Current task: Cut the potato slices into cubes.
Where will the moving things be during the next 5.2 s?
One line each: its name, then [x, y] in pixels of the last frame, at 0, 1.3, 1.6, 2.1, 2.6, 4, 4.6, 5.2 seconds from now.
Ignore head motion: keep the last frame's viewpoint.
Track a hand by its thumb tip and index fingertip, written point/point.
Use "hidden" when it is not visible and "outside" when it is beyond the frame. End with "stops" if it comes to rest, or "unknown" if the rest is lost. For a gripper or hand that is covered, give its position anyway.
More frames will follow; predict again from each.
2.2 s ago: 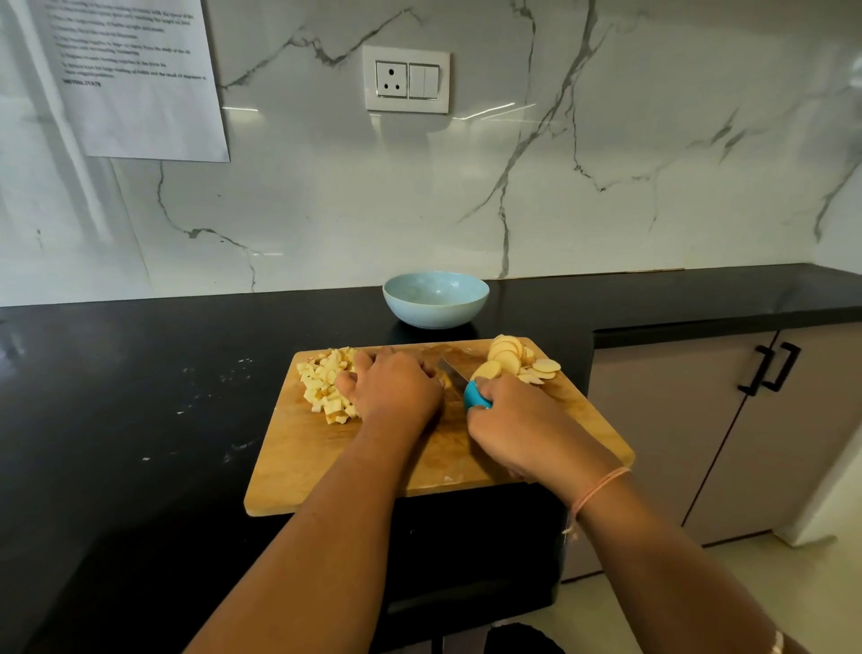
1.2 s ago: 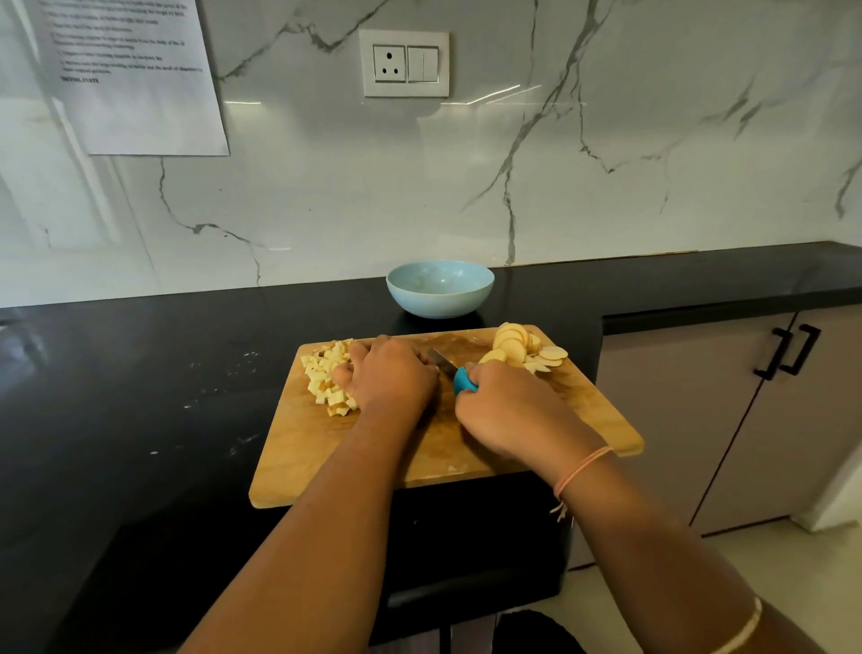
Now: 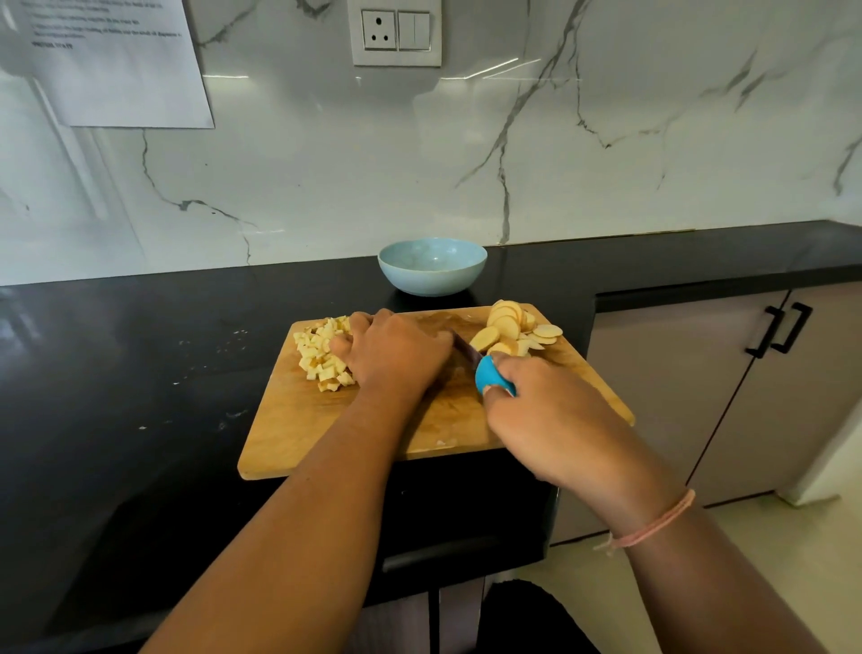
knife with blue handle: [485, 369] [463, 354] [462, 359] [471, 359] [447, 354] [540, 306] stops
oval potato slice: [483, 338] [483, 338] [483, 338] [483, 338] [483, 338] [483, 338] [486, 331] [447, 332]
left hand: [440, 323]/[412, 341] [425, 332]/[417, 313] [421, 333]/[416, 313] [410, 329]/[408, 316] [409, 331]/[406, 316] [374, 318]/[385, 299] [476, 348]/[486, 307] [430, 336]/[450, 316]
right hand: [483, 379]/[475, 341] [461, 368]/[460, 356] [459, 375]/[457, 368] [465, 363]/[462, 337] [438, 373]/[442, 373] [541, 320]/[540, 304] [541, 321]/[538, 313] [537, 320]/[533, 320]

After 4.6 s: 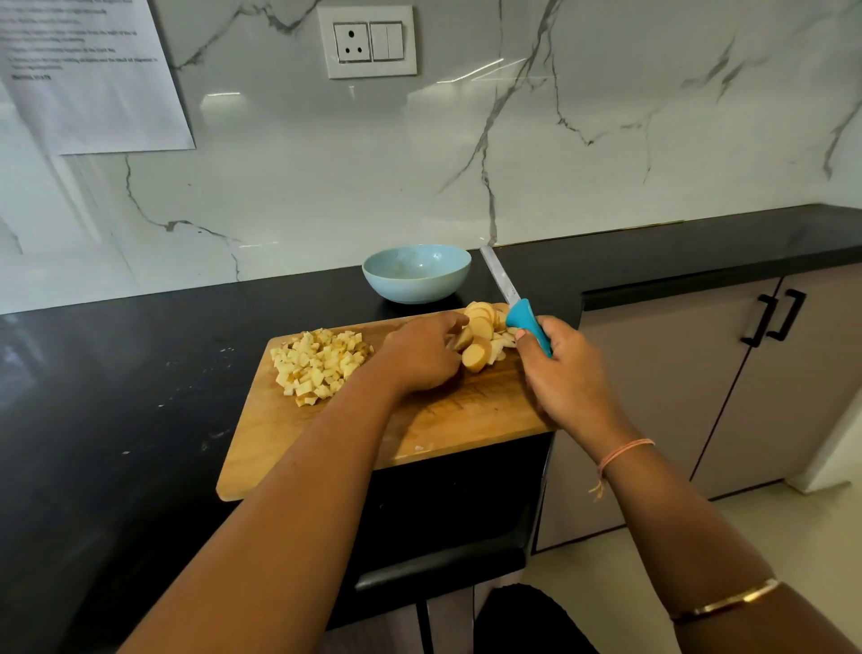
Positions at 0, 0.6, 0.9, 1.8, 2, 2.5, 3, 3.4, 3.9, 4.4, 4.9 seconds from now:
knife with blue handle: [519, 310] [516, 311] [506, 313] [449, 355] [442, 355] [467, 377] [431, 356] [451, 390] [421, 357] [455, 391] [486, 362]
oval potato slice: [462, 338] [421, 341] [420, 352] [413, 355] [412, 355] [412, 356] [411, 357] [415, 354] [416, 354] [417, 354] [425, 350]
left hand: [458, 354]/[467, 312] [411, 345]/[431, 323] [426, 362]/[431, 311] [421, 360]/[406, 308] [422, 359]/[402, 309] [413, 358]/[404, 317] [415, 359]/[395, 308] [407, 356]/[392, 306] [411, 349]/[393, 307] [406, 357]/[399, 304] [439, 341]/[398, 301]
right hand: [519, 324]/[517, 316] [515, 324]/[512, 323] [508, 322]/[502, 329] [442, 360]/[444, 340] [434, 365]/[439, 341] [467, 387]/[460, 362] [427, 370]/[430, 361] [444, 402]/[439, 370] [418, 369]/[420, 363] [450, 402]/[445, 351] [487, 368]/[477, 321]

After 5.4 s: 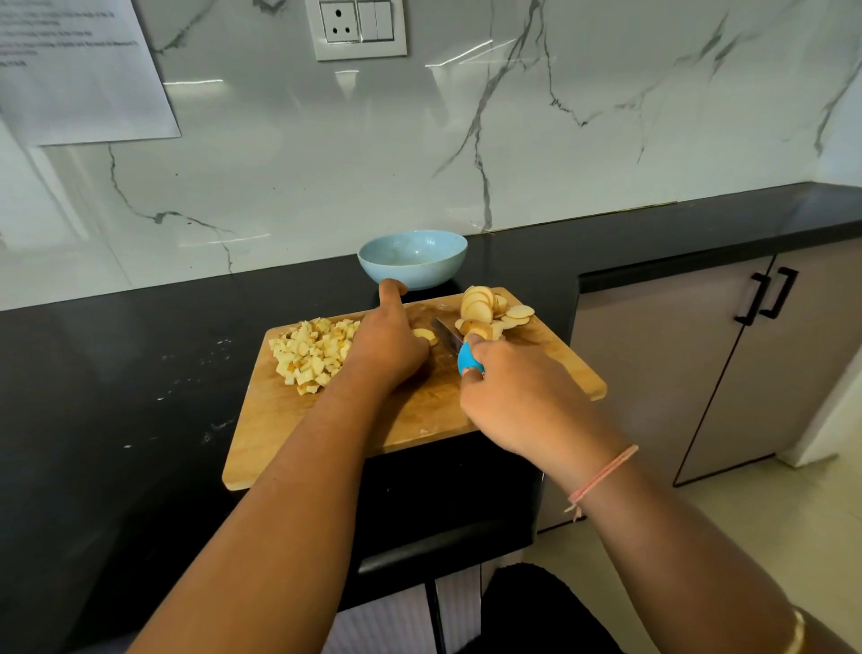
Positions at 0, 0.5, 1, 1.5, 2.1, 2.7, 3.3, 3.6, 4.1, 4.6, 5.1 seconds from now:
knife with blue handle: [465, 355] [438, 340] [462, 352] [427, 339] [433, 345] [445, 374] [485, 299] [484, 305] [497, 299] [506, 295] [499, 297]
thick round potato slice: [478, 332] [478, 332] [478, 332] [478, 332] [478, 332] [478, 332] [478, 332] [478, 332] [478, 332] [479, 337] [447, 326]
left hand: [417, 340]/[403, 286] [419, 337]/[396, 301] [412, 340]/[391, 298] [415, 337]/[396, 300] [404, 341]/[389, 294] [403, 342]/[392, 296] [432, 333]/[443, 327] [387, 321]/[380, 313] [388, 325]/[391, 326] [498, 339]/[471, 328] [462, 334]/[433, 320]
right hand: [463, 358]/[457, 313] [443, 355]/[442, 357] [460, 360]/[449, 330] [426, 357]/[422, 347] [426, 359]/[426, 334] [447, 396]/[438, 379] [491, 312]/[483, 278] [490, 312]/[480, 293] [502, 306]/[486, 301] [508, 303]/[494, 307] [502, 305]/[487, 306]

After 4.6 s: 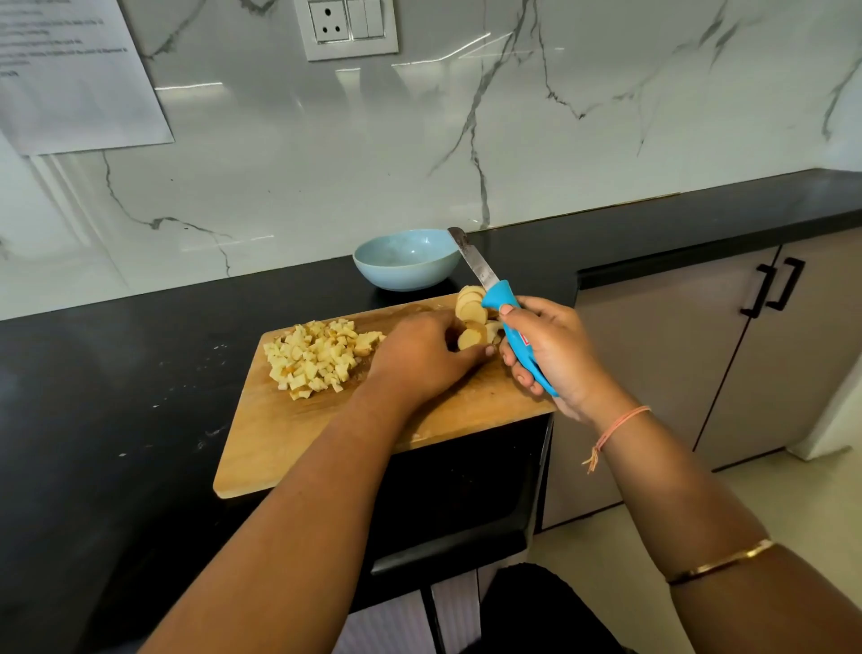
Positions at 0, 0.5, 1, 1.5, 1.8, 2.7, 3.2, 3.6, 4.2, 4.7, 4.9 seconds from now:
knife with blue handle: [498, 295] [492, 297] [453, 335] [446, 338] [446, 335] [468, 364] [438, 344] [437, 349] [439, 346] [419, 330] [436, 347]
thick round potato slice: [470, 338] [438, 328] [416, 340] stops
left hand: [492, 339]/[466, 328] [456, 335]/[427, 321] [418, 343]/[403, 327] [421, 327]/[406, 321] [422, 329]/[409, 323] [420, 329]/[411, 326] [414, 330]/[410, 324] [408, 333]/[410, 328] [411, 330]/[405, 329] [397, 331]/[409, 334] [405, 330]/[404, 331]
right hand: [501, 303]/[487, 307] [494, 306]/[480, 307] [453, 341]/[446, 323] [445, 349]/[446, 342] [447, 344]/[446, 331] [473, 376]/[465, 356] [434, 357]/[438, 335] [436, 365]/[434, 347] [435, 357]/[438, 340] [442, 356]/[450, 366] [448, 373]/[451, 360]

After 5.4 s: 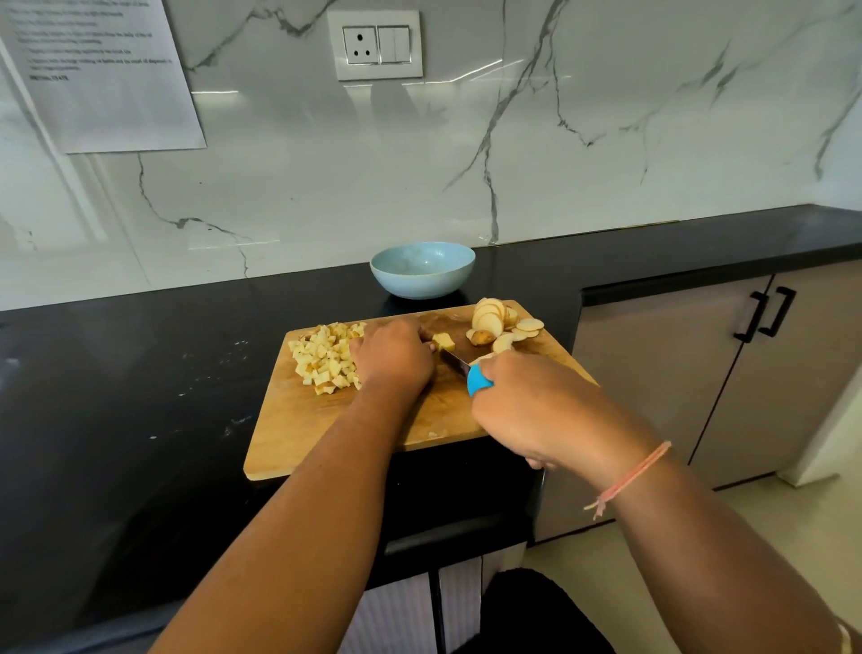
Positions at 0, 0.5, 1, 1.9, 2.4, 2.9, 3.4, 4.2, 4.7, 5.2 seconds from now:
knife with blue handle: [473, 375] [516, 353] [515, 358] [502, 350] [483, 362] [469, 356] [465, 359] [466, 364] [458, 362] [468, 365]
left hand: [425, 333]/[419, 331] [493, 345]/[446, 317] [450, 335]/[461, 342] [458, 344]/[439, 318] [448, 343]/[437, 345] [444, 338]/[437, 334] [439, 338]/[436, 337] [434, 349]/[411, 305] [429, 350]/[412, 306] [427, 348]/[408, 303]
right hand: [489, 397]/[473, 381] [530, 370]/[518, 350] [525, 375]/[520, 359] [506, 369]/[505, 361] [485, 377]/[480, 360] [467, 368]/[466, 352] [465, 375]/[461, 363] [467, 374]/[462, 339] [456, 381]/[452, 363] [468, 375]/[463, 343]

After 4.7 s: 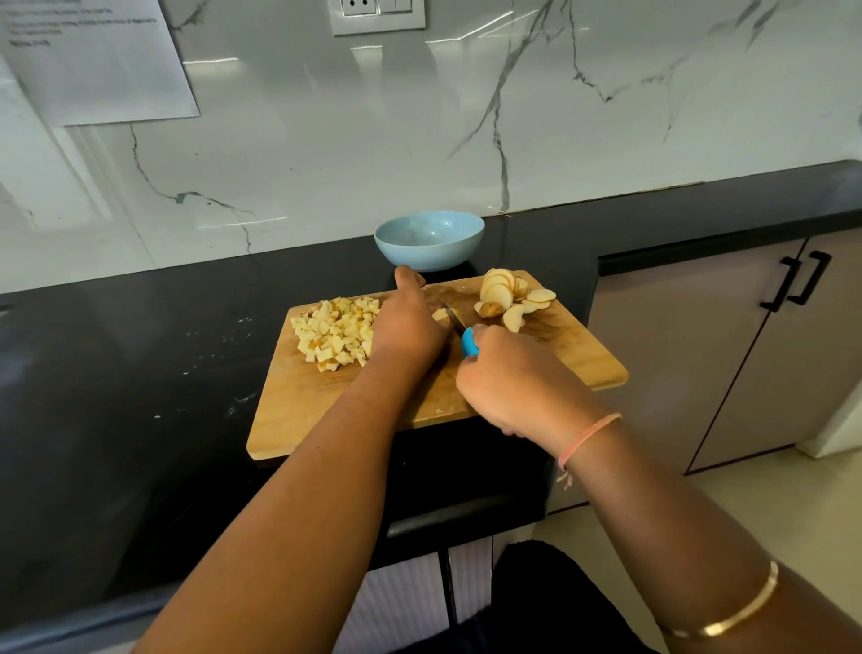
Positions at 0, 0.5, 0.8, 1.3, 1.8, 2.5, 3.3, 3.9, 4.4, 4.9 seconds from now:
knife with blue handle: [466, 337] [476, 340] [463, 339] [456, 327] [474, 347] [449, 344] [518, 273] [528, 268] [523, 271] [490, 305]
thick round potato slice: [440, 316] [439, 315] [443, 316] [442, 314] [444, 315] [419, 316] hidden hidden hidden hidden
small potato end slice with brown skin: [490, 310] [490, 310] [490, 310] [490, 310] [490, 310] [490, 310] [490, 310] [494, 305] [479, 308] [451, 316]
left hand: [436, 324]/[418, 279] [435, 323]/[414, 275] [433, 322]/[412, 276] [425, 320]/[410, 273] [419, 320]/[405, 269] [380, 304]/[393, 261] [419, 305]/[414, 320] [487, 306]/[486, 285] [490, 308]/[472, 283] [447, 314]/[442, 303]
right hand: [464, 357]/[460, 338] [476, 351]/[472, 317] [459, 352]/[460, 310] [454, 343]/[456, 337] [478, 368]/[470, 354] [447, 355]/[451, 334] [518, 287]/[514, 284] [530, 280]/[521, 290] [523, 283]/[518, 292] [490, 321]/[488, 326]

